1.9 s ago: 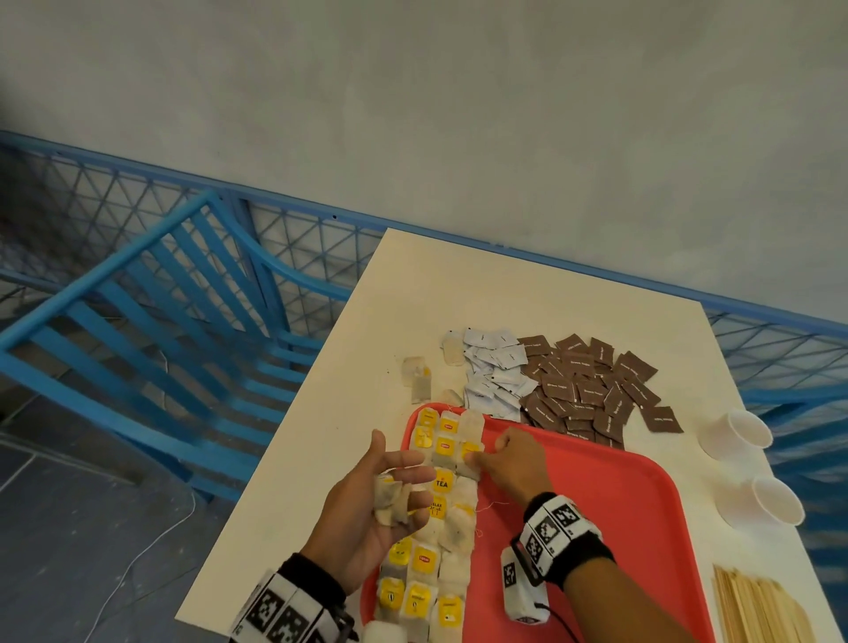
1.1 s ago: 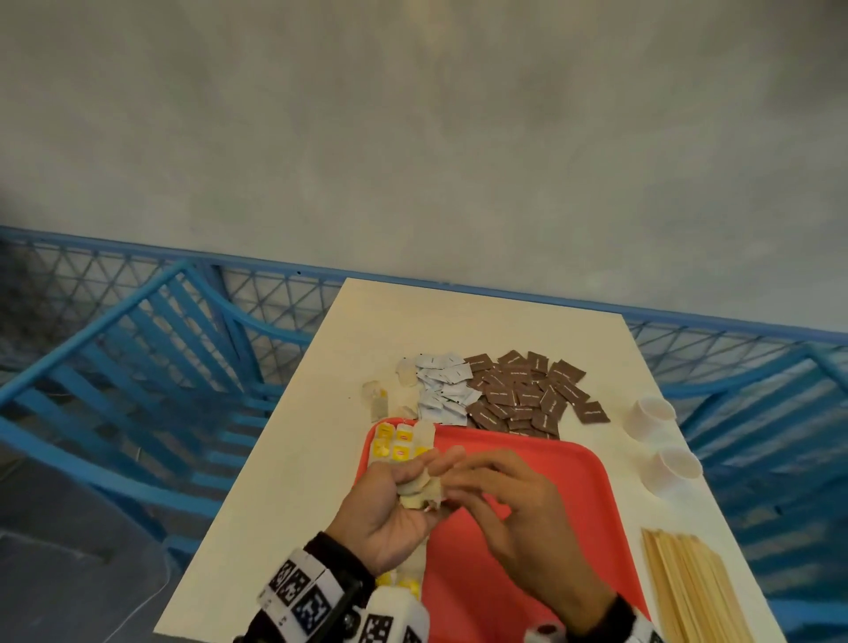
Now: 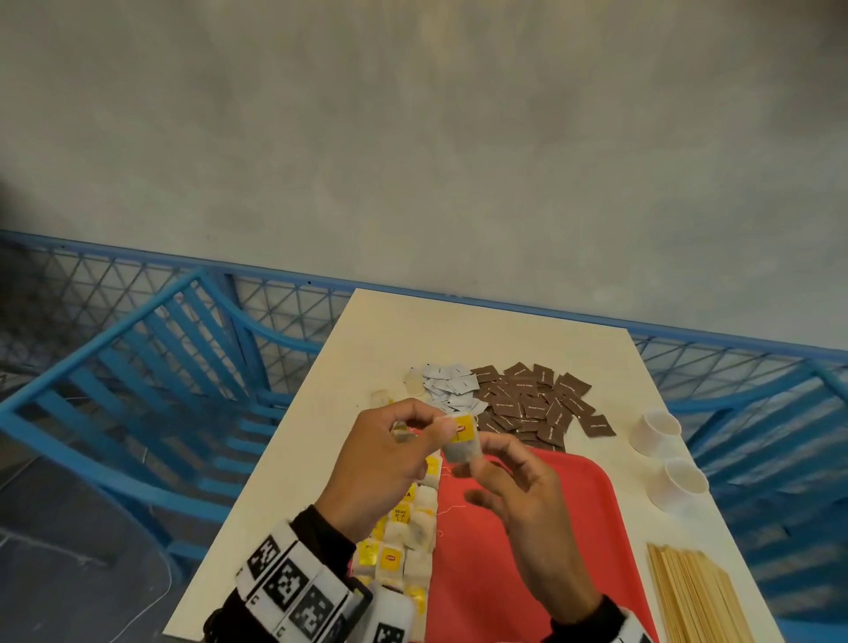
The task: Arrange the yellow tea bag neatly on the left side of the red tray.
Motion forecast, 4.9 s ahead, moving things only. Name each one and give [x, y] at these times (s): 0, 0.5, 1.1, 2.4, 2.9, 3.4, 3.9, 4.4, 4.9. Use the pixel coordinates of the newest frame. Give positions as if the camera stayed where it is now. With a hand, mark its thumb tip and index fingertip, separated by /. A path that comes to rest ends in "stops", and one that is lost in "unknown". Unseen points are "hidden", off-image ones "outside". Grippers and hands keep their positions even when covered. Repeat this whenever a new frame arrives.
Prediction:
yellow-tagged tea bag: [461, 436] [462, 424] [462, 417] [412, 417] [400, 460] [386, 474] hidden hidden hidden
yellow-tagged tea bag: [403, 430] [410, 438] [411, 425] [357, 422] [298, 465] [289, 479] [359, 470] [438, 461] [457, 445]
left hand: [454, 420]/[452, 431] [464, 440]/[457, 431] [464, 429]/[460, 427] [399, 409]/[404, 414] [330, 444]/[337, 448] [310, 445]/[331, 461] [367, 439]/[398, 437] [420, 417]/[452, 439] [458, 422]/[455, 429]
right hand: [472, 454]/[466, 444] [481, 425]/[475, 428] [477, 420]/[470, 422] [406, 429]/[406, 421] [398, 472]/[407, 477] [381, 482]/[400, 470] [374, 463]/[376, 449] [452, 466]/[452, 466] [491, 466]/[494, 455]

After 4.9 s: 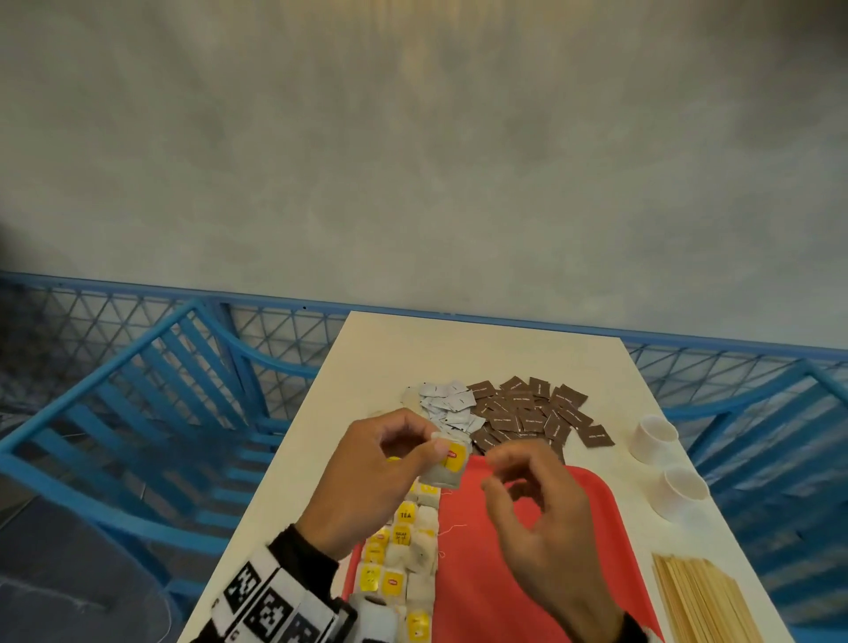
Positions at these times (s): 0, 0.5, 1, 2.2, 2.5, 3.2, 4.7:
yellow-tagged tea bag: [448, 461] [465, 437] [462, 440] [413, 421] [414, 501] [404, 502] [404, 502]
left hand: [448, 438]/[445, 445] [465, 449]/[460, 431] [458, 427]/[455, 435] [397, 412]/[401, 413] [372, 506]/[365, 518] [386, 523]/[387, 505] [372, 406]/[360, 412]
right hand: [483, 481]/[484, 469] [473, 438]/[472, 440] [478, 449]/[475, 450] [413, 423]/[412, 417] [414, 505]/[419, 509] [408, 502]/[419, 495] [412, 403]/[411, 403]

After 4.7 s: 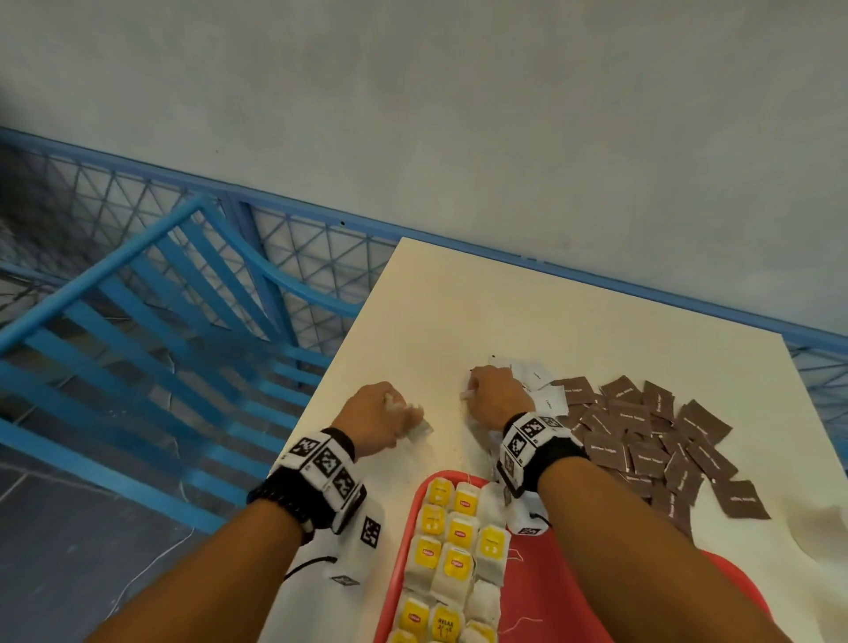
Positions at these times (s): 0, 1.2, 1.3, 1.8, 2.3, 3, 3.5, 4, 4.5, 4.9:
yellow-tagged tea bag: hidden outside outside outside outside outside outside [499, 591] [484, 589] hidden
small bunch of tea bags: [412, 420] outside outside outside outside outside outside outside outside outside
left hand: [421, 407]/[404, 413] outside outside outside outside outside outside outside outside outside
right hand: [474, 395]/[472, 392] outside outside outside outside outside outside [508, 618]/[510, 624] [491, 594]/[510, 602] outside

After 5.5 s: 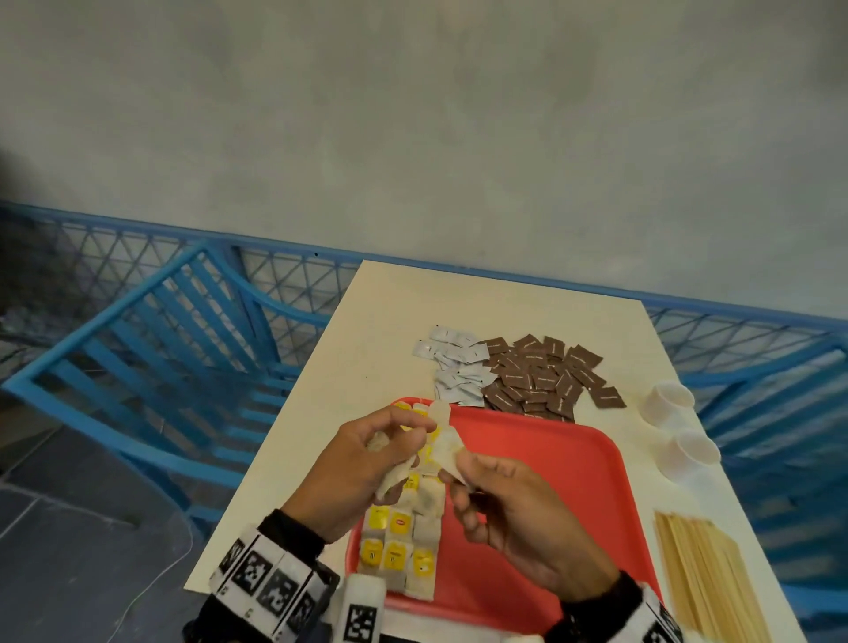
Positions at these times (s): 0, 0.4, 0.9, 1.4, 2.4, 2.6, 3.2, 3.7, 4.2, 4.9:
yellow-tagged tea bag: [449, 453] [465, 471] [417, 420] [396, 405] [384, 451] [377, 458] stops
plain beige tea bag: hidden hidden hidden hidden hidden hidden [418, 440] [470, 412] [453, 419] [454, 409]
small bunch of tea bags: [394, 467] [403, 443] [363, 426] [353, 416] [329, 457] [343, 443] [412, 447] [421, 442] [408, 454] hidden
left hand: [423, 429]/[434, 428] [454, 454]/[450, 452] [409, 411]/[406, 413] [395, 406]/[389, 410] [330, 429]/[343, 431] [344, 424]/[356, 419] [416, 421]/[417, 404] [433, 387]/[454, 411] [450, 401]/[458, 410] [450, 398]/[449, 406]
right hand: [453, 455]/[448, 480] [462, 448]/[445, 478] [413, 428]/[419, 453] [399, 415]/[401, 426] [379, 449]/[394, 452] [365, 413]/[381, 436] [426, 438]/[437, 454] [476, 401]/[493, 411] [482, 437]/[462, 400] [475, 410]/[473, 407]

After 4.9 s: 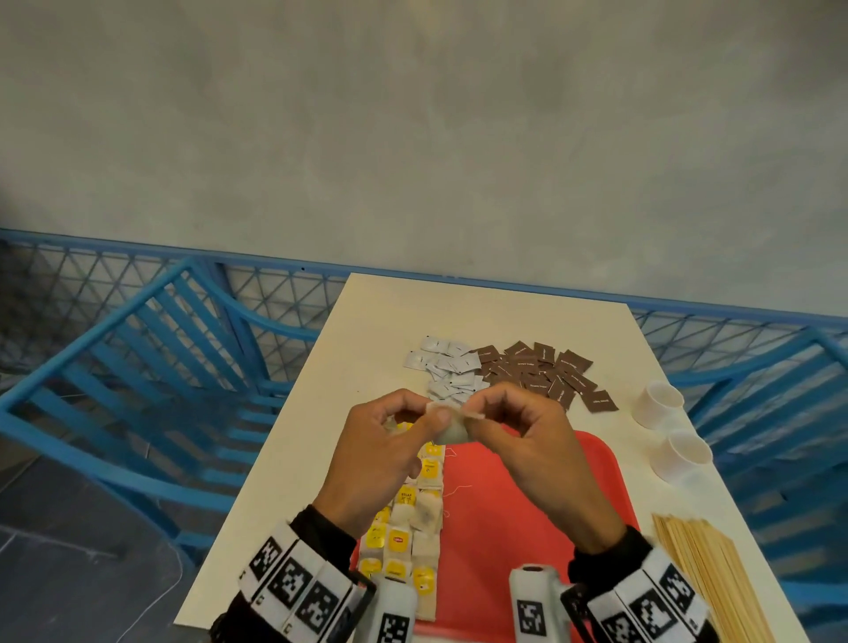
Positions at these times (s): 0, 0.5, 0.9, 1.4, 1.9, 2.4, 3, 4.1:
plain beige tea bag: [448, 422] [424, 425] [401, 419] [401, 428] [418, 441] [404, 487] [401, 488] hidden
yellow-tagged tea bag: hidden hidden hidden hidden hidden hidden [337, 507] [490, 443]
left hand: [443, 410]/[442, 418] [411, 414]/[416, 410] [380, 391]/[398, 409] [387, 409]/[394, 423] [402, 432]/[417, 455] [339, 490]/[347, 511] [336, 502]/[362, 485] [507, 464]/[497, 432]
right hand: [469, 421]/[466, 419] [438, 421]/[435, 413] [418, 411]/[408, 412] [410, 420]/[407, 428] [420, 432]/[412, 425] [405, 487]/[413, 492] [406, 469]/[405, 478] [494, 415]/[488, 449]

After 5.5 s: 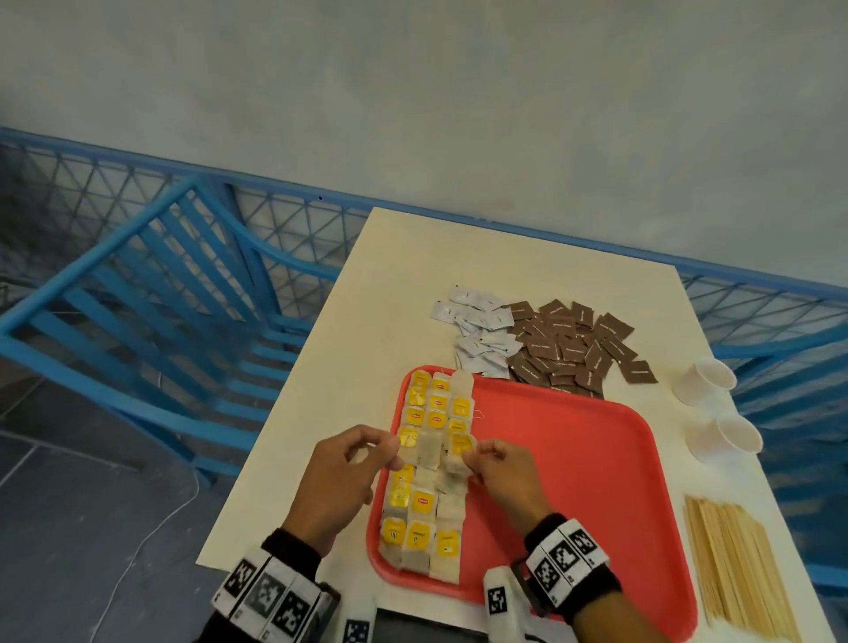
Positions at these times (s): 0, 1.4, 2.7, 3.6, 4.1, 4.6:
plain beige tea bag: [362, 453] [484, 489] [514, 408] [407, 459] [398, 465] [402, 466]
left hand: [394, 437]/[398, 446] [484, 462]/[491, 452] [497, 423]/[495, 399] [366, 478]/[366, 487] [389, 479]/[399, 459] [392, 446]/[383, 461]
right hand: [466, 456]/[467, 461] [501, 483]/[494, 479] [514, 410]/[513, 425] [412, 468]/[421, 474] [400, 475]/[416, 473] [479, 454]/[490, 466]

